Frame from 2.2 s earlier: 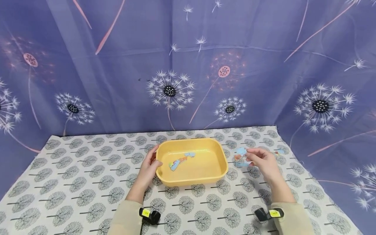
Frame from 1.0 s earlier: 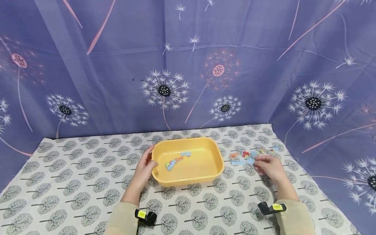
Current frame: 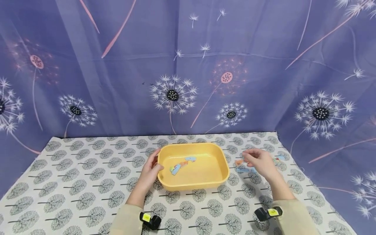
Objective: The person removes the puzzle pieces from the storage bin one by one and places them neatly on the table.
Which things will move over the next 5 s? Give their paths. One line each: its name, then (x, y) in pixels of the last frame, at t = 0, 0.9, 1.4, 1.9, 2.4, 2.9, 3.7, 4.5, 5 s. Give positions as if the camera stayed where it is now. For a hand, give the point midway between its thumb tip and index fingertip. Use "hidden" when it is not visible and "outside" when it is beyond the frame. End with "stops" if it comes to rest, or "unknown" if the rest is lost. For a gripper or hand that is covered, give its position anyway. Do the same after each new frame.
narrow light blue puzzle piece: (191, 159) (191, 159) (191, 159) (190, 159) (188, 159) (189, 160) (193, 160) (207, 155) (221, 154)
right hand: (245, 153) (205, 156) (195, 159) (194, 160) (194, 164) (193, 164) (198, 160) (214, 155) (227, 155)

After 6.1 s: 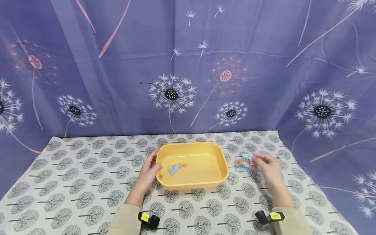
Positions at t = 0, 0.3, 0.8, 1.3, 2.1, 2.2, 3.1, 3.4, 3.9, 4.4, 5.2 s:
narrow light blue puzzle piece: (247, 157) (254, 158) (263, 161) (265, 165) (268, 168) (268, 168) hidden hidden (267, 169) stops
right hand: (254, 156) (260, 156) (269, 158) (273, 161) (279, 161) (279, 161) (249, 152) (239, 151) (223, 151) (208, 151) (186, 160)

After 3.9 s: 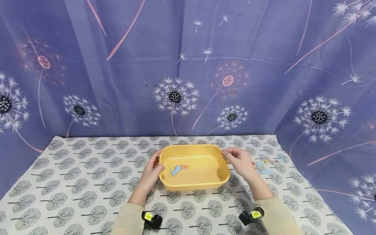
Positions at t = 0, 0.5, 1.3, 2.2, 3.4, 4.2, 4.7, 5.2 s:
orange puzzle piece: (184, 167) (184, 167) (184, 167) (184, 167) (206, 157) (244, 155) (266, 156) (276, 162)
right hand: (224, 152) (210, 153) (189, 161) (188, 168) (210, 157) (249, 155) (272, 156) (285, 161)

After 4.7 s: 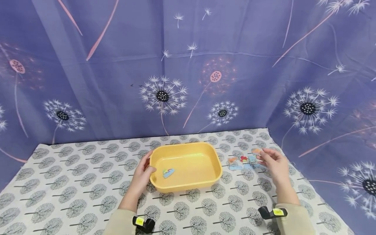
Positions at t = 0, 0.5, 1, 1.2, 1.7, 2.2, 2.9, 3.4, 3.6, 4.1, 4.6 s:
orange puzzle piece: (257, 151) (267, 156) (272, 160) (272, 160) (270, 162) stops
right hand: (263, 151) (276, 154) (279, 157) (279, 158) (276, 159) (276, 160) (278, 160) (280, 158) (278, 156) (267, 153) (247, 147)

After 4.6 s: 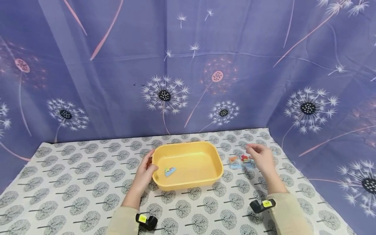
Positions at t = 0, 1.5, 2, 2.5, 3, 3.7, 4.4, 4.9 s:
blue and yellow-green puzzle piece: (170, 172) (170, 172) (170, 172) (169, 172) (170, 172) (185, 162) (200, 156) (210, 155)
right hand: (248, 146) (190, 157) (176, 165) (172, 173) (176, 171) (190, 163) (205, 157) (215, 154)

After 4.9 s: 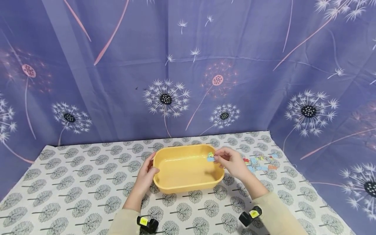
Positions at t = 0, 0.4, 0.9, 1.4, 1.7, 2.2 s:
blue and yellow-green puzzle piece: (211, 157) (220, 156) (243, 155) (263, 156) (276, 160) (281, 163)
right hand: (216, 157) (225, 154) (249, 152) (270, 153) (284, 156) (288, 161)

